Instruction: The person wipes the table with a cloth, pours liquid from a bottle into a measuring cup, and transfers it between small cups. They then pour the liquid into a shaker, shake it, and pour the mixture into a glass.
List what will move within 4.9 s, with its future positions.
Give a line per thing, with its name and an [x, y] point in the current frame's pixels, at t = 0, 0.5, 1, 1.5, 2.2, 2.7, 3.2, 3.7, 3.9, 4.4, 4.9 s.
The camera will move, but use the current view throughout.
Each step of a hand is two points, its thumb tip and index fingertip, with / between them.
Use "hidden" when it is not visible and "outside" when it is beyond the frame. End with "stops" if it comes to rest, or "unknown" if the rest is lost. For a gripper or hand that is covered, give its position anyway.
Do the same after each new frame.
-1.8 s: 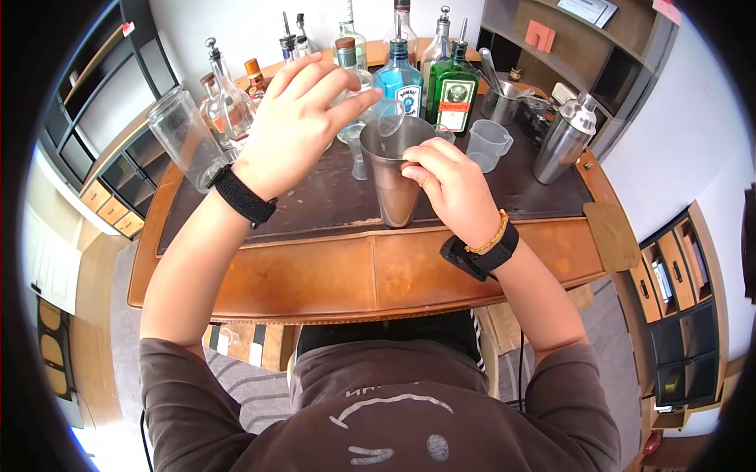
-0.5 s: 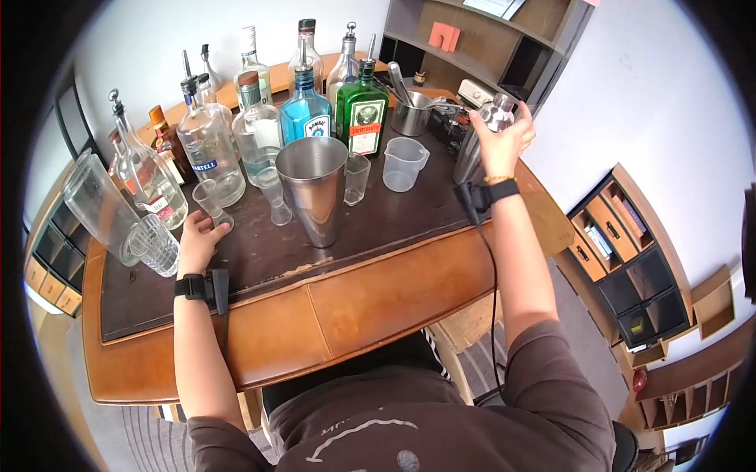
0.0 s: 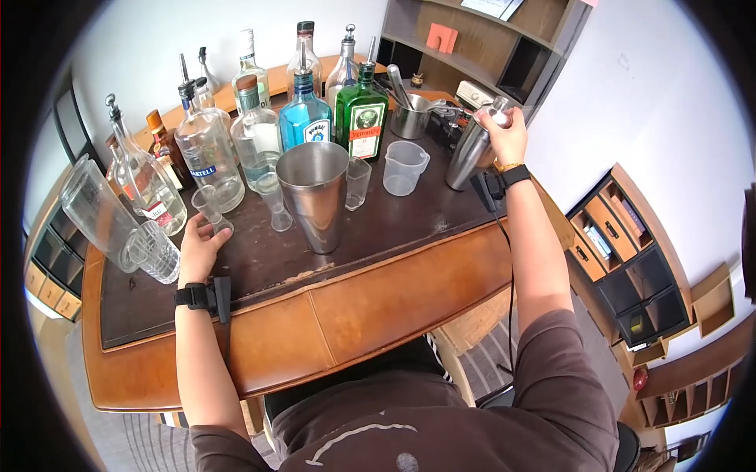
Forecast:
clear plastic jigger: [213, 210] [215, 218] [224, 241] stops
steel cocktail shaker body: [471, 156] [458, 194] [395, 258] [235, 216] [279, 96] [303, 114] [310, 125] [308, 139] [312, 137] [310, 137] [304, 135]
steel shaker lid: [497, 113] [507, 139] [441, 187] [468, 187] [462, 193] stops
left hand: [227, 231]/[204, 215] [256, 235]/[227, 194] [418, 305]/[371, 215] [270, 236]/[217, 162] [300, 143]/[347, 135] [320, 167]/[359, 162] [298, 191]/[337, 174] [337, 177]/[288, 115] [339, 179]/[296, 116] [339, 177]/[299, 118] [339, 177]/[291, 120]
right hand: [479, 114]/[499, 115] [515, 125]/[507, 120] [493, 145]/[447, 142] [461, 173]/[474, 174] [447, 180]/[486, 166] [343, 92]/[341, 67] [281, 129]/[278, 100] [285, 124]/[302, 93] [293, 122]/[311, 93] [290, 123]/[308, 96] [283, 123]/[301, 95]

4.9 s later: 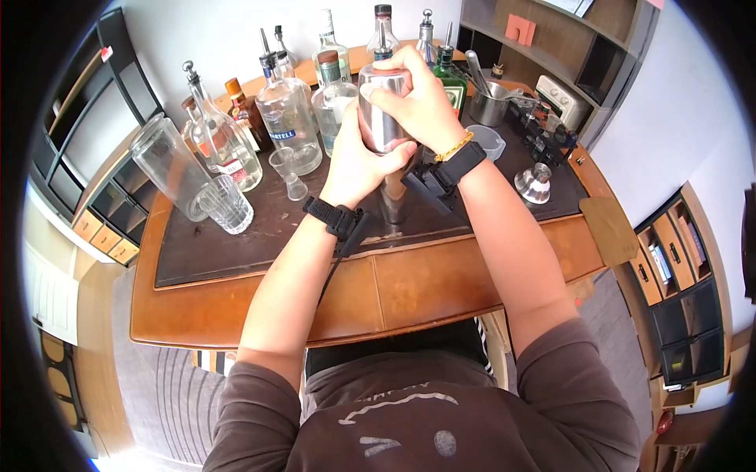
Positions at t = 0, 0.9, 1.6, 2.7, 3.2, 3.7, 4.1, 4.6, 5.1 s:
large steel mixing tin: [392, 189] [402, 180] [423, 208] [442, 247] [411, 250] [397, 282] [382, 287] [386, 284] [371, 298]
steel cocktail shaker body: [383, 106] [390, 103] [380, 132] [340, 160] [298, 192] [290, 213] [307, 208] [404, 179] [435, 189]
left hand: [414, 149]/[371, 93] [425, 106]/[379, 38] [413, 143]/[397, 76] [373, 184]/[347, 104] [303, 198]/[289, 131] [346, 256]/[266, 122] [355, 255]/[298, 137] [406, 301]/[335, 151] [416, 290]/[358, 182]
right hand: [364, 94]/[380, 70] [372, 200]/[412, 145] [392, 225]/[423, 158] [404, 271]/[415, 181] [361, 272]/[400, 178] [313, 308]/[378, 180] [314, 318]/[370, 178] [364, 284]/[413, 169] [431, 190]/[455, 71]

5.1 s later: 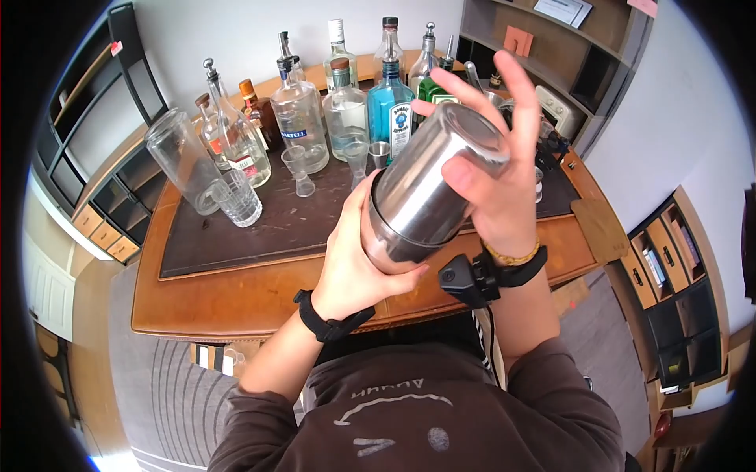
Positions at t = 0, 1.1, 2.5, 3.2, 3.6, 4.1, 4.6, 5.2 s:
large steel mixing tin: [392, 242] [473, 219] [411, 204] [446, 176] [431, 208] [428, 218] [399, 204] [416, 214]
steel cocktail shaker body: [439, 171] [600, 211] [474, 160] [539, 141] [540, 174] [530, 207] [451, 178] [480, 183]
left hand: [420, 268]/[373, 169] [451, 256]/[459, 130] [434, 230]/[408, 125] [439, 217]/[432, 99] [430, 235]/[417, 125] [442, 241]/[434, 134] [432, 228]/[423, 144] [441, 231]/[438, 145]
right hand: [439, 161]/[456, 77] [616, 199]/[590, 127] [509, 140]/[520, 106] [613, 176]/[473, 130] [508, 192]/[513, 116] [506, 173]/[515, 126] [492, 181]/[497, 152] [509, 194]/[548, 150]

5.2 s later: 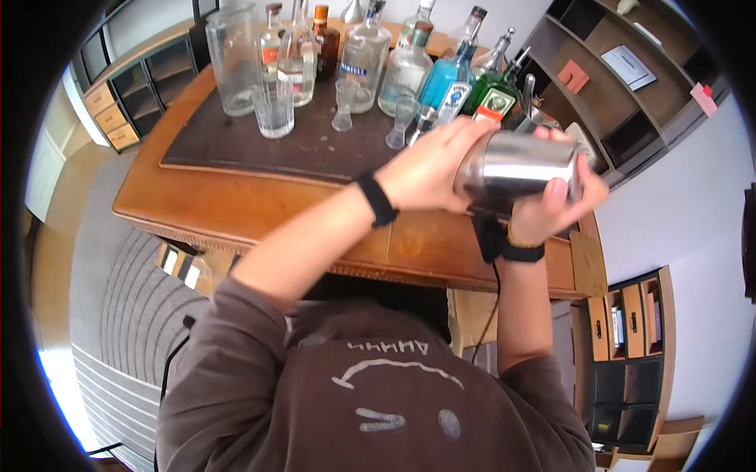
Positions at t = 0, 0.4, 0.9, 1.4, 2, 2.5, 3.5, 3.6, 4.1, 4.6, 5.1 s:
large steel mixing tin: [470, 172] [459, 173] [440, 140] [419, 122] [453, 140] [483, 157] [512, 217] [549, 219] [500, 187] [489, 197] [575, 215]
steel cocktail shaker body: [532, 169] [512, 171] [457, 95] [407, 74] [383, 109] [567, 171] [582, 177] [620, 213] [588, 166] [582, 160] [630, 229]
left hand: [475, 199]/[509, 126] [458, 204]/[480, 131] [464, 165]/[437, 98] [443, 137]/[386, 90] [460, 170]/[432, 103] [504, 192]/[547, 139] [463, 219]/[495, 148] [433, 200]/[458, 131] [356, 142]/[342, 98] [310, 123]/[292, 88] [248, 131]/[236, 112]
right hand: [558, 183]/[593, 166] [530, 171]/[557, 154] [443, 70]/[467, 56] [387, 73]/[409, 45] [405, 154]/[453, 48] [531, 185]/[542, 145] [581, 199]/[566, 179] [623, 226]/[610, 205] [576, 190]/[567, 162] [580, 182]/[569, 171] [625, 221]/[606, 201]

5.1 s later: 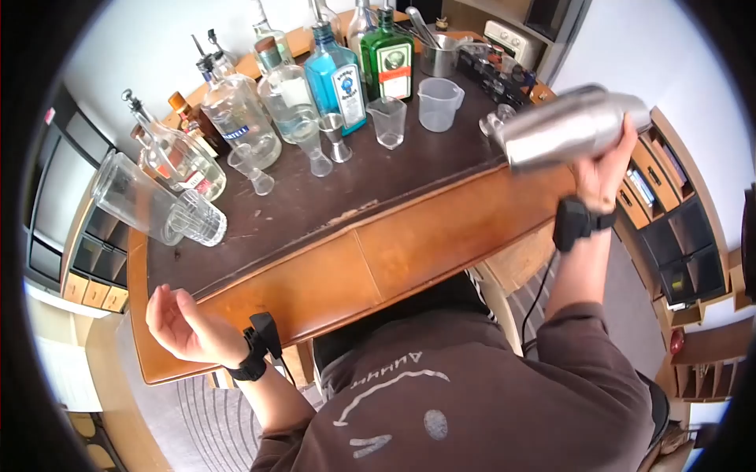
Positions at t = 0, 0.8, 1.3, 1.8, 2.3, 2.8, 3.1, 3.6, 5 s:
large steel mixing tin: [547, 133] [488, 177] [463, 192] [510, 114] [489, 135] [391, 139] [369, 153] [368, 153] [372, 144]
steel cocktail shaker body: [617, 118] [568, 100] [524, 96] [629, 78] [598, 70] [422, 49] [372, 74] [369, 73] [363, 47]
left hand: [178, 289]/[156, 285] [170, 288]/[156, 287] [196, 277]/[179, 274] [218, 270]/[199, 270] [232, 276]/[220, 271] [229, 271]/[213, 266] [231, 268]/[217, 264] [231, 278]/[216, 274] [230, 310]/[207, 308]
right hand: [607, 113]/[572, 97] [597, 106]/[570, 91] [573, 105]/[547, 90] [589, 98]/[566, 75] [559, 97]/[549, 88] [386, 102]/[408, 67] [348, 121]/[373, 80] [350, 117]/[366, 82] [359, 39]/[364, 20]

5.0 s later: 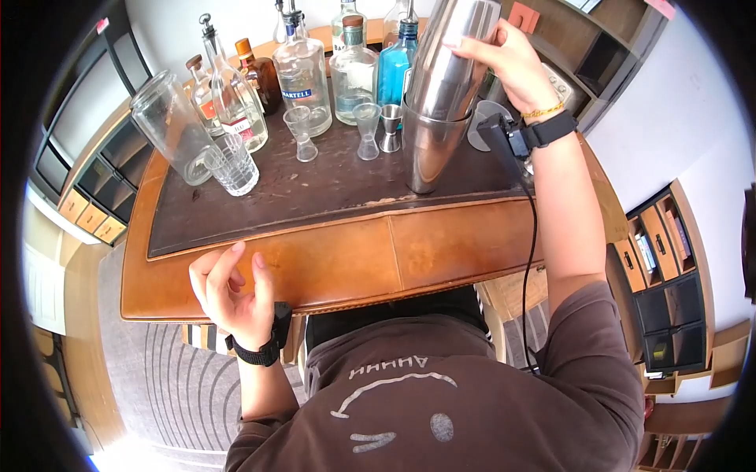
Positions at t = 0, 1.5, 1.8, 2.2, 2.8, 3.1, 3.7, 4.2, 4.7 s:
steel cocktail shaker body: [455, 53] [476, 59] [476, 44] [486, 50] [553, 139] [530, 179] [547, 169] [567, 202] [624, 123]
left hand: [256, 254]/[237, 242] [262, 255]/[246, 241] [266, 253]/[251, 239] [267, 254]/[250, 238] [337, 242]/[333, 222] [446, 237]/[460, 197] [540, 215]/[528, 129] [558, 222]/[555, 132] [462, 257]/[444, 168]
right hand: [456, 45]/[460, 31] [517, 27]/[495, 30] [489, 15]/[490, 23] [519, 28]/[505, 29] [568, 147]/[538, 132] [545, 173]/[521, 153] [561, 186]/[523, 163] [554, 234]/[589, 180] [626, 130]/[619, 126]

